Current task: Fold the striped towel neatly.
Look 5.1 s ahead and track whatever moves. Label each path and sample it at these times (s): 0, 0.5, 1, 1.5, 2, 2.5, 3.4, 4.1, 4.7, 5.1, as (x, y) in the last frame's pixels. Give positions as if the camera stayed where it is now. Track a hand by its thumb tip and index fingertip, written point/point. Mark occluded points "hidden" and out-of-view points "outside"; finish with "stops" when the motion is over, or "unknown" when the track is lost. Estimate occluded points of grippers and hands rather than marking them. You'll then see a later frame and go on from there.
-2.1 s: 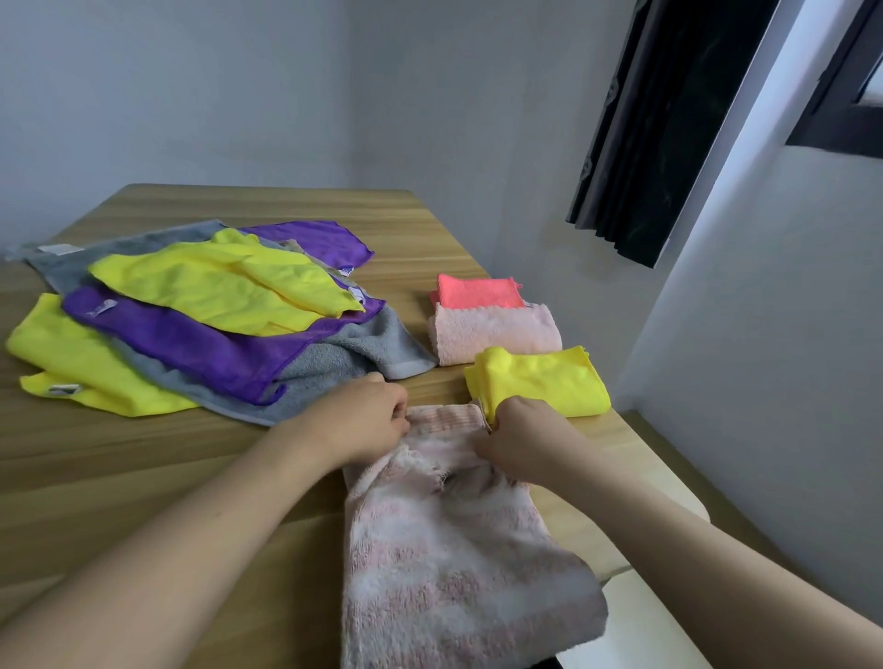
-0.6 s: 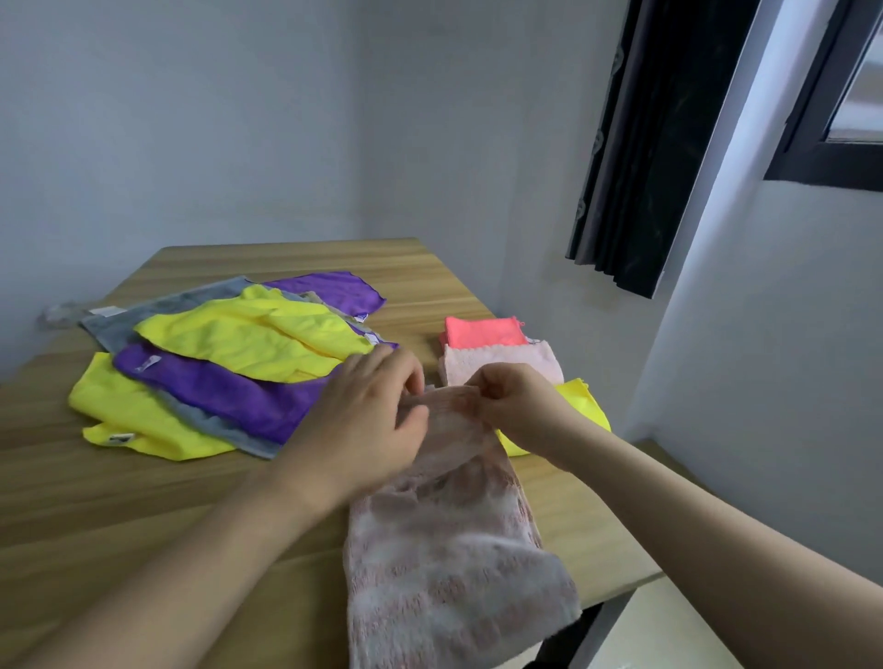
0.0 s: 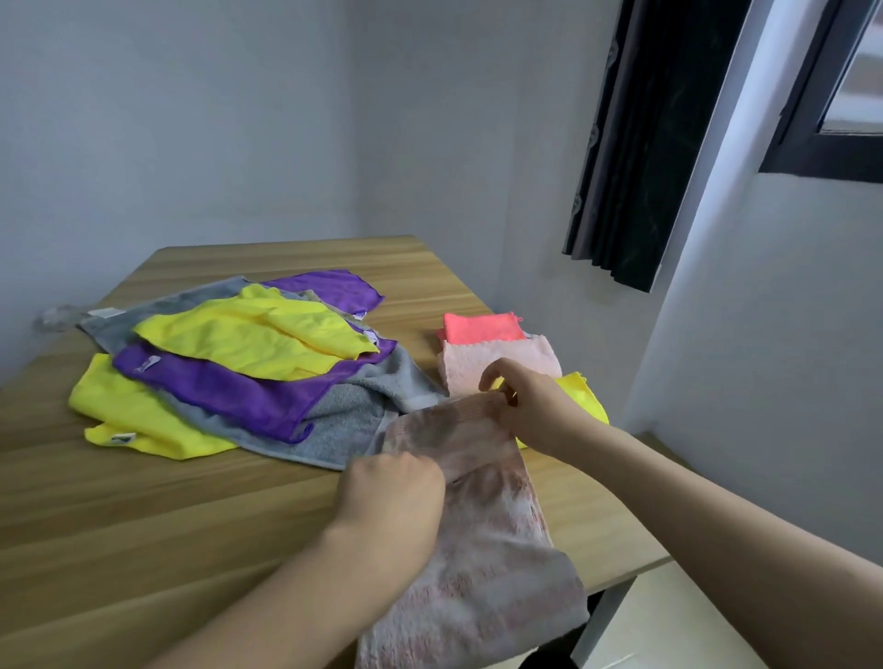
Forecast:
pink and white striped towel: (476, 545) (464, 513) (476, 483) (473, 484) (668, 432) hidden hidden hidden (505, 632) (513, 617)
left hand: (418, 486)/(423, 470) (430, 430)/(469, 409) (427, 404)/(449, 410) (438, 417)/(440, 416) (483, 378)/(479, 372) (523, 289)/(514, 283) (509, 380)/(533, 368) (414, 364)/(446, 390) (370, 610)/(409, 586) (400, 512)/(387, 508)
right hand: (504, 398)/(487, 394) (516, 413)/(496, 421) (500, 435)/(510, 427) (496, 461)/(529, 446) (572, 348)/(587, 336) (727, 292)/(799, 273) (747, 419)/(713, 405) (655, 365)/(604, 383) (541, 565)/(536, 562) (524, 528)/(508, 526)

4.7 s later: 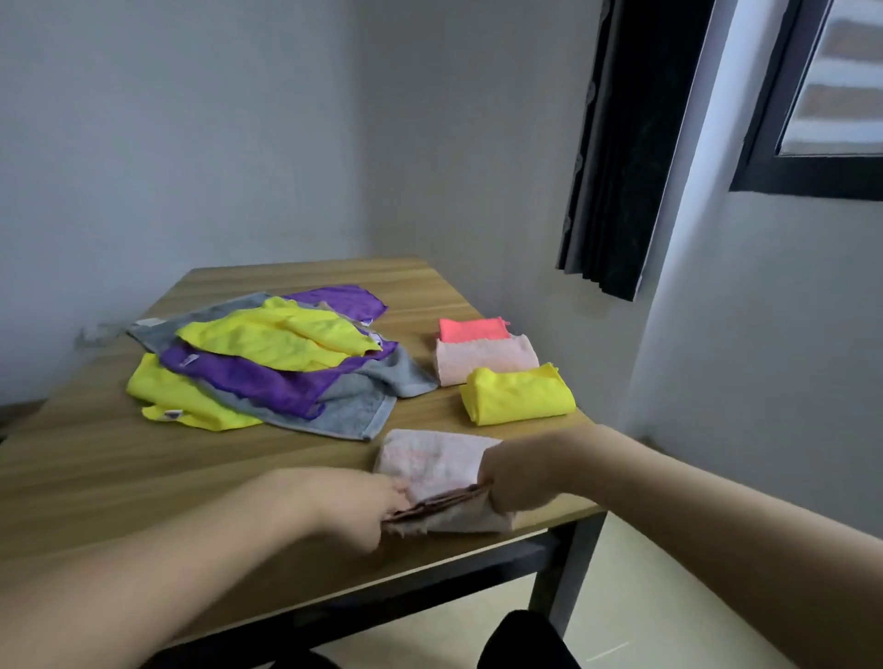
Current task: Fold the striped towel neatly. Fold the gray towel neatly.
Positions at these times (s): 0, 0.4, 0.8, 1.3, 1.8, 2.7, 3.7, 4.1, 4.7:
pink and white striped towel: (439, 476) (437, 451) (455, 460) (490, 458) (560, 432) (469, 381) (469, 381) hidden hidden
gray towel: (352, 396) (352, 396) (352, 396) (352, 396) (352, 396) (352, 376) (298, 247) (270, 177) (309, 127)
left hand: (366, 528)/(399, 520) (390, 455)/(379, 450) (426, 444)/(408, 436) (444, 440)/(436, 441) (500, 418)/(488, 421) (359, 429)/(350, 419) (277, 241)/(283, 255) outside/(217, 33) outside
right hand: (498, 495)/(498, 499) (486, 468)/(476, 471) (492, 465)/(521, 489) (534, 464)/(544, 463) (594, 418)/(604, 411) (410, 420)/(403, 389) (376, 200)/(372, 208) (358, 52)/(348, 47) outside

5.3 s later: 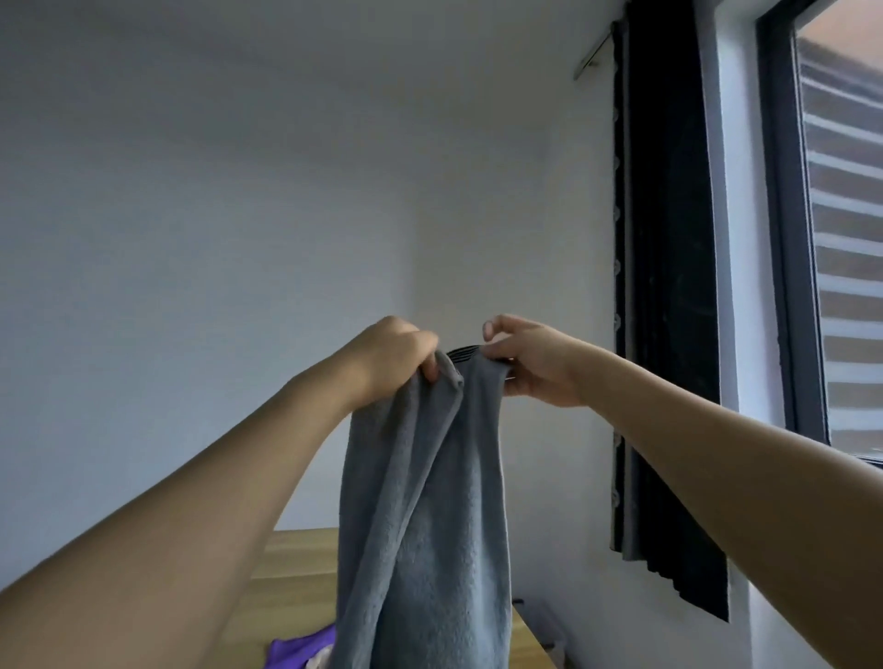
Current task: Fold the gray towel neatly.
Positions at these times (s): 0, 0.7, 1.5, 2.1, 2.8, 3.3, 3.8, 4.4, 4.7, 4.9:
gray towel: (428, 517) (488, 505) (441, 359) (580, 245) (503, 228) (430, 359) (445, 385) (465, 558) outside outside
left hand: (429, 344)/(436, 379) (489, 348)/(473, 355) (456, 182)/(451, 173) outside outside (389, 195)/(392, 200) (423, 241)/(441, 232) (457, 330)/(448, 351) (447, 622)/(446, 617) outside
right hand: (482, 354)/(486, 343) (526, 362)/(542, 368) (539, 183)/(540, 180) (619, 6)/outside outside (527, 225)/(517, 227) (499, 243)/(496, 235) (556, 363)/(548, 368) (607, 610)/(587, 611) outside

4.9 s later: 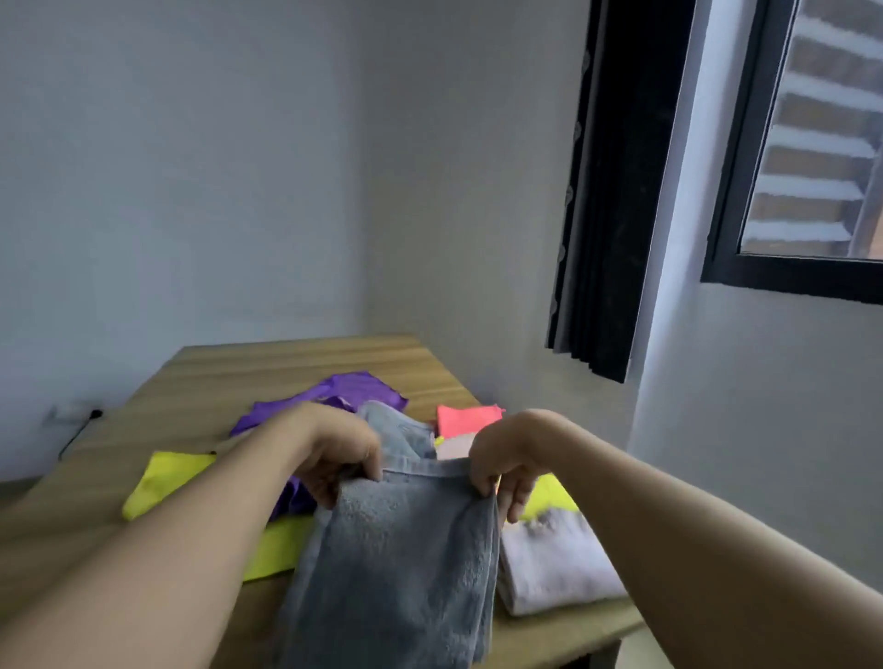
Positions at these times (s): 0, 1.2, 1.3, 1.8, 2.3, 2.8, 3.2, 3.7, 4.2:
gray towel: (400, 559) (374, 483) (374, 477) (373, 449) (377, 477) (367, 492) (392, 477) (417, 465) (416, 454)
left hand: (368, 480)/(370, 483) (374, 415)/(381, 411) (378, 397)/(391, 395) (409, 351)/(421, 342) (386, 386)/(409, 386) (394, 391)/(412, 392) (423, 366)/(428, 367) (418, 332)/(406, 343) (413, 325)/(396, 330)
right hand: (496, 484)/(489, 496) (424, 429)/(426, 427) (426, 427)/(429, 421) (423, 399)/(426, 346) (456, 391)/(440, 380) (453, 412)/(445, 412) (460, 379)/(458, 396) (475, 361)/(464, 384) (461, 383)/(467, 380)

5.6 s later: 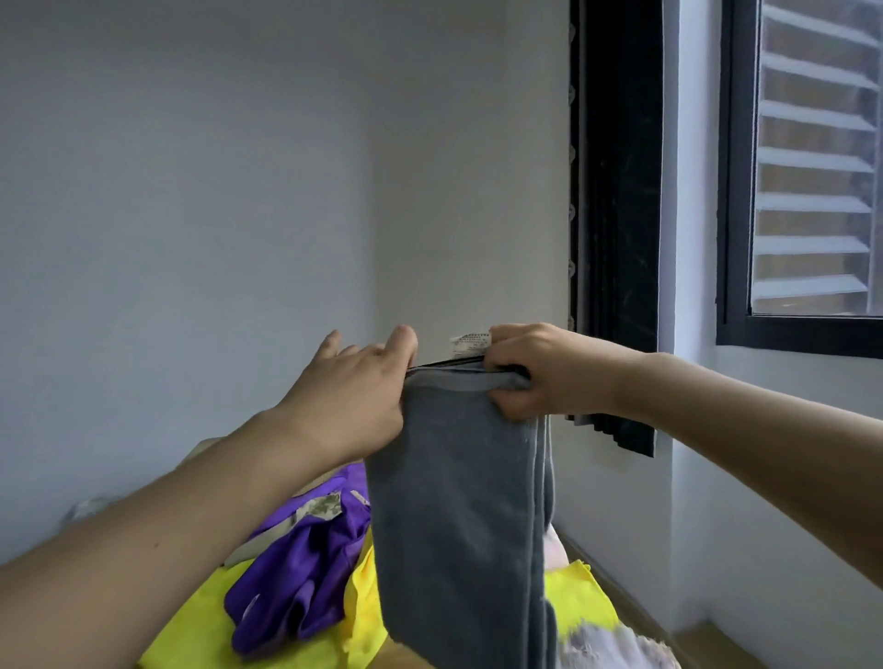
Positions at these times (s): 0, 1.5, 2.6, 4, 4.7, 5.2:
gray towel: (462, 517) outside (407, 620) outside (463, 457) (464, 489)
left hand: (380, 387)/(399, 371) outside (378, 581)/(364, 561) outside (427, 439)/(419, 444) (433, 476)/(428, 484)
right hand: (498, 390)/(514, 384) outside (446, 565)/(446, 539) outside/(452, 647) (475, 428)/(483, 436) (477, 468)/(487, 477)

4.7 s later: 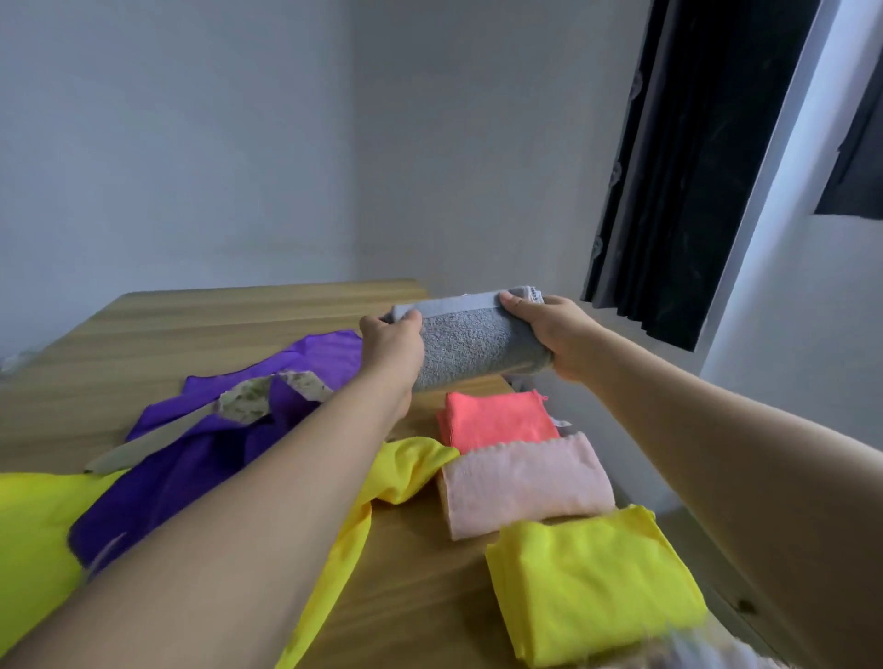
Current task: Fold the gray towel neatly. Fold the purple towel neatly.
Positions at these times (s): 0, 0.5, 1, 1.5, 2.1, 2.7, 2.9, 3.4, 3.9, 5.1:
gray towel: (469, 339) (459, 378) (442, 379) stops
purple towel: (179, 483) (179, 483) (179, 483) (234, 514) (237, 464) (320, 418) (358, 416) (458, 571) outside outside
left hand: (413, 308)/(399, 315) (419, 360)/(411, 369) (371, 346)/(379, 340) (241, 423)/(241, 435) (174, 334)/(179, 352) (225, 276)/(246, 294) (237, 224)/(276, 238) (222, 540)/(272, 455) (310, 482)/(325, 498) (370, 578)/(352, 615)
right hand: (492, 296)/(501, 310) (479, 353)/(491, 364) (453, 340)/(469, 313) (312, 413)/(310, 383) (282, 344)/(278, 358) (358, 98)/(343, 107) (354, 37)/(371, 79) (764, 180)/(710, 110) (481, 499)/(443, 468) outside

